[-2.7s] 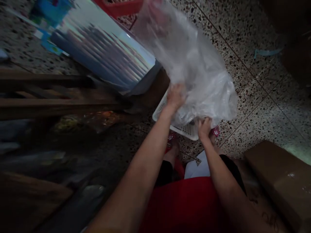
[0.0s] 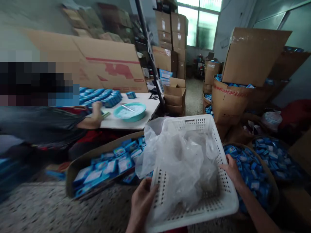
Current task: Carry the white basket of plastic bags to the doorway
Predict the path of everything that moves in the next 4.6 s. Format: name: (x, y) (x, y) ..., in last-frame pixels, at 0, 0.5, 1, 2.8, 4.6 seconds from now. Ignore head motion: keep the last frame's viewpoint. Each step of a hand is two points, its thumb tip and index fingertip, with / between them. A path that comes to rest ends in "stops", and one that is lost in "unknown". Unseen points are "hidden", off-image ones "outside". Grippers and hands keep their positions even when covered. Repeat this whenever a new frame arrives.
white plastic basket: (190, 170) (194, 178) (209, 166) (225, 125) (145, 112)
clear plastic bags: (177, 162) (183, 170) (198, 157) (221, 119) (145, 106)
left hand: (157, 184)/(155, 183) (172, 192)/(167, 191) (185, 175)/(181, 173) (206, 115)/(206, 114) (128, 112)/(134, 112)
right hand: (220, 167)/(221, 161) (221, 178)/(223, 173) (234, 172)/(236, 167) (239, 137)/(243, 139) (162, 103)/(164, 111)

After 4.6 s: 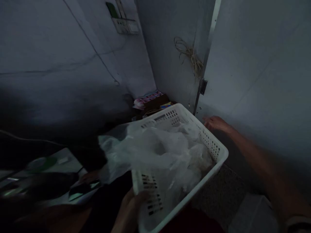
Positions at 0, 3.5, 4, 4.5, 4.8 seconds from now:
white plastic basket: (173, 162) hidden (223, 64) (215, 67) (215, 67)
clear plastic bags: (160, 159) hidden (216, 77) (215, 67) (215, 67)
grey metal door: (260, 84) hidden hidden hidden (241, 174)

